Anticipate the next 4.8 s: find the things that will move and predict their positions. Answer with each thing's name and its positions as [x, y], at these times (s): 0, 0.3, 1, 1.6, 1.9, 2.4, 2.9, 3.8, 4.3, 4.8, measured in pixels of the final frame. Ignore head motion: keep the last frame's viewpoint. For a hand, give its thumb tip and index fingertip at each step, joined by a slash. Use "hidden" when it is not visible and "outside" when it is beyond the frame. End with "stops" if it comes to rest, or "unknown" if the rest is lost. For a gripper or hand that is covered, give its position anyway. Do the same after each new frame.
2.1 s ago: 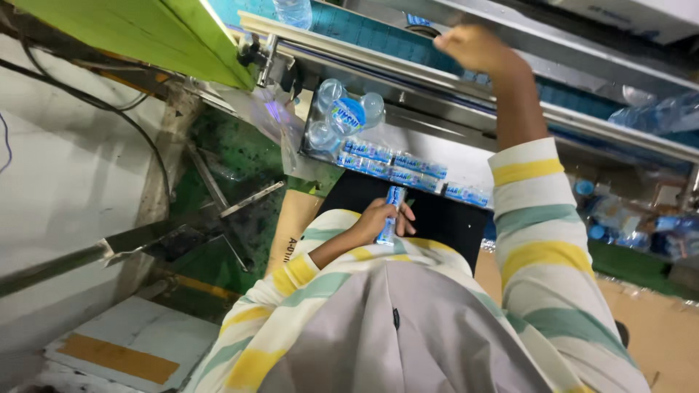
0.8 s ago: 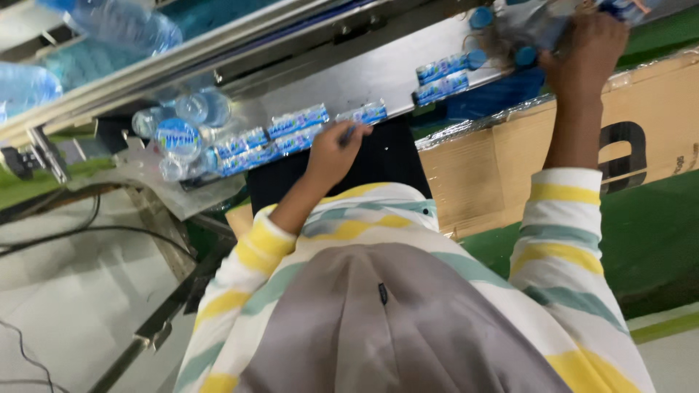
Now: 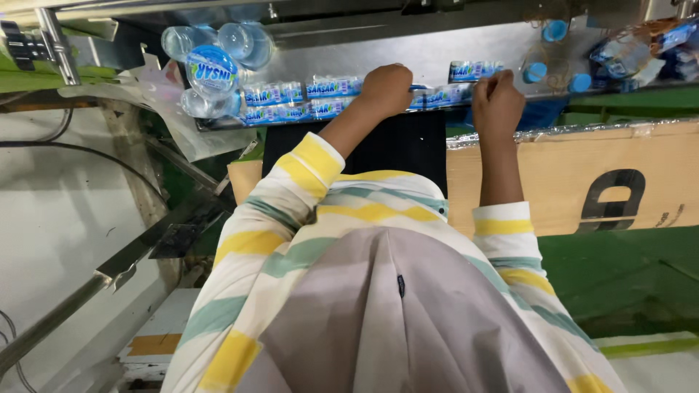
thin stack of blue labels: [416, 87] [368, 41] [375, 83] [361, 70] [352, 63] [403, 70] [392, 79] [439, 47] [416, 59] [405, 59]
bundle of blue labels: [475, 72] [475, 67] [406, 71] [380, 79] stops
bundle of blue labels: [448, 96] [429, 93] stops
bundle of blue labels: hidden hidden hidden hidden hidden [606, 70] [609, 67] [467, 58] [440, 61] [406, 49]
thick pack of labels: [625, 57] [625, 57] [625, 57] [625, 57] [609, 43] [690, 39] [693, 44] stops
left hand: [403, 93]/[396, 98] [372, 43]/[373, 49] [356, 83]/[357, 82] [359, 82]/[359, 74] [351, 74]/[365, 55] [417, 72]/[427, 67] [408, 80]/[417, 76] [462, 65]/[449, 70] [423, 64]/[426, 57] [406, 63]/[401, 52]
right hand: [486, 78]/[490, 85] [484, 67]/[506, 63] [430, 75]/[436, 53] [409, 76]/[404, 61] [588, 80]/[645, 34] [685, 70]/outside [592, 66]/[641, 66] [568, 52]/[574, 49] [447, 74]/[434, 41] [430, 60]/[429, 44]

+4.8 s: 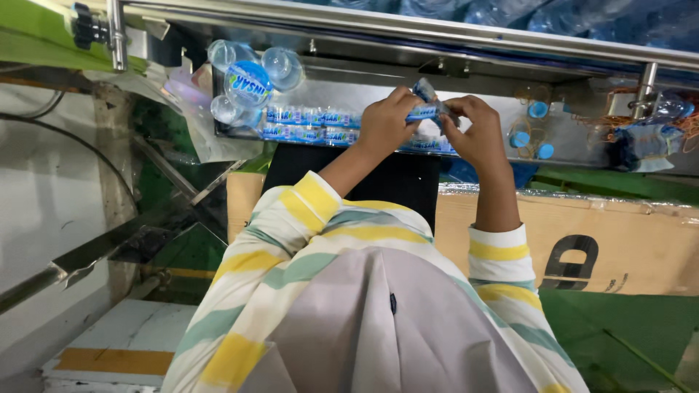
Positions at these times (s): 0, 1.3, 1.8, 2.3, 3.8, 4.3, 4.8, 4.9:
thin stack of blue labels: [422, 112] [370, 99] [393, 100] [446, 96] [519, 83] [508, 81] [520, 72] [525, 78]
bundle of blue labels: [435, 105] [397, 103] stops
blue label sleeve: hidden hidden hidden hidden hidden [531, 83] [551, 77] [558, 77]
left hand: [422, 116]/[419, 106] [382, 98]/[376, 97] [402, 104]/[395, 109] [460, 92]/[473, 81] [566, 47]/[551, 83] [543, 70]/[546, 72] [565, 66]/[522, 80] [562, 71]/[536, 78]
right hand: [443, 118]/[445, 105] [402, 107]/[410, 93] [455, 116]/[468, 87] [512, 123]/[535, 105] [668, 31]/[677, 33] [655, 2]/outside outside [546, 77]/[578, 61]

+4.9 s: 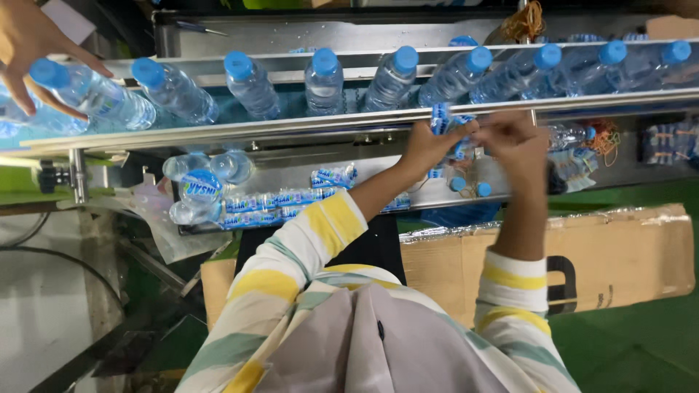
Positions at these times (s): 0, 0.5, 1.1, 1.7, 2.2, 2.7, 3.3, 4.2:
thin stack of blue labels: [439, 138] [432, 150] [413, 144] [419, 149] [410, 144] [410, 150] [402, 146] [364, 147]
blue label sleeve: [464, 133] [525, 55] hidden hidden hidden hidden hidden hidden
blue label sleeve: hidden hidden hidden hidden [429, 136] [475, 50] hidden hidden
left hand: [464, 129]/[449, 136] [447, 145]/[453, 128] [444, 124]/[436, 140] [443, 126]/[444, 150] [436, 133]/[434, 135] [421, 142]/[432, 147] [421, 135]/[414, 147] [390, 127]/[381, 145]
right hand: [455, 135]/[475, 119] [509, 58]/[533, 43] [473, 90]/[483, 95] [527, 78]/[529, 77] [506, 72]/[594, 50] [477, 60]/[479, 59] [421, 144]/[430, 146] [393, 143]/[405, 132]

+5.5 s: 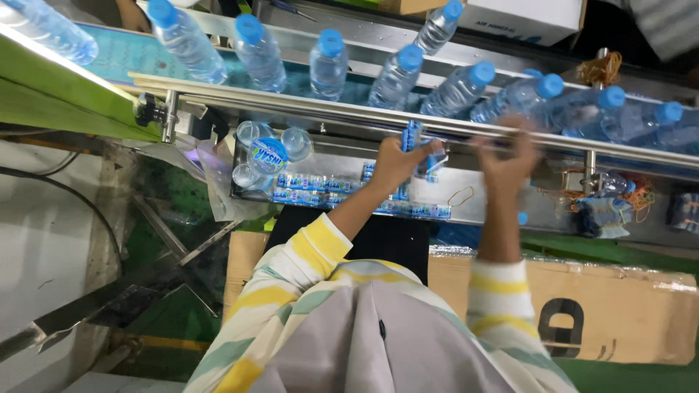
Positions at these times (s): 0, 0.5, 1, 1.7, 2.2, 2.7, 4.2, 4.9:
thin stack of blue labels: [408, 151] [402, 156] [391, 149] [365, 157] [379, 166] [371, 159] [366, 160] [354, 151]
blue label sleeve: hidden hidden hidden [382, 162] [437, 118] hidden hidden hidden
left hand: [438, 144]/[417, 159] [419, 150]/[429, 142] [413, 138]/[404, 155] [383, 139]/[387, 145] [382, 134]/[398, 156] [391, 141]/[391, 147] [377, 141]/[384, 151] [371, 134]/[365, 156]
right hand: [477, 132]/[493, 123] [449, 66]/[458, 54] [404, 154]/[414, 149] [412, 91]/[475, 38] [444, 110]/[458, 110] [426, 94]/[499, 58] [434, 89]/[442, 90] [374, 148]/[380, 150]

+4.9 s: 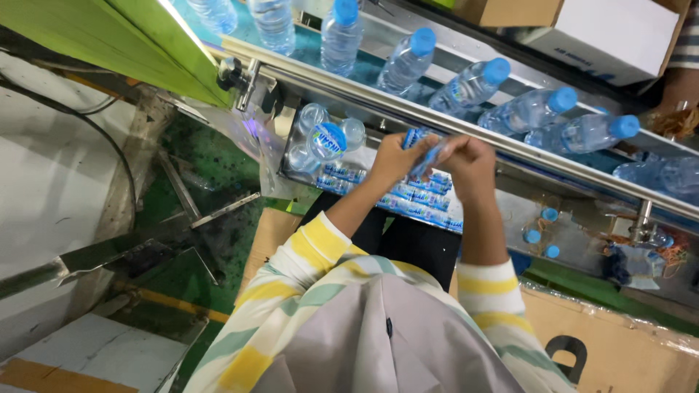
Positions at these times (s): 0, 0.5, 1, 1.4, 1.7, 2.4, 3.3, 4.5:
thin stack of blue labels: [413, 151] [388, 147] [402, 148] [399, 148] [407, 153] [421, 149] [417, 145] [397, 134]
blue label sleeve: hidden hidden [448, 143] [483, 77] hidden hidden hidden hidden
left hand: [436, 137]/[422, 157] [392, 147]/[409, 137] [426, 138]/[422, 148] [412, 139]/[418, 125] [431, 137]/[429, 146] [447, 137]/[441, 159] [439, 145]/[436, 146] [415, 137]/[420, 118]
right hand: [436, 151]/[442, 155] [440, 88]/[497, 33] [476, 137]/[455, 154] [463, 85]/[508, 45] [493, 102]/[571, 62] [452, 152]/[461, 140] [489, 121]/[560, 108] [415, 141]/[431, 126]

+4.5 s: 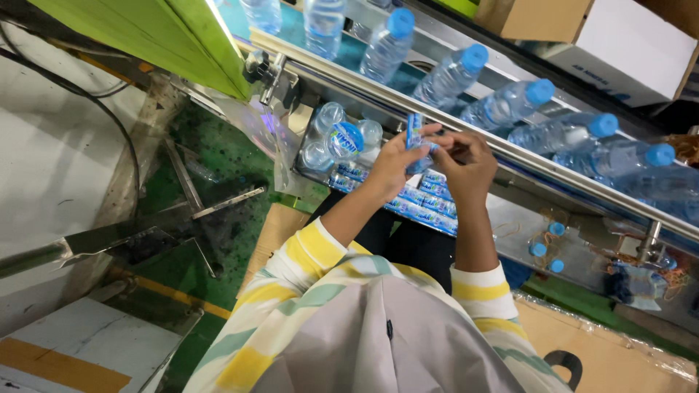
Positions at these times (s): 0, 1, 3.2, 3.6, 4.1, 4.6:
thin stack of blue labels: [414, 140] [400, 148] hidden hidden hidden hidden
thick pack of labels: [636, 286] [636, 286] [636, 286] [656, 305] [613, 288] [483, 225]
left hand: [432, 143]/[438, 125] [404, 142]/[423, 148] [408, 187]/[414, 183] [430, 190]/[432, 187] [459, 223]/[460, 221] [473, 233]/[469, 221]
right hand: [432, 147]/[449, 134] [508, 74]/[515, 77] unknown

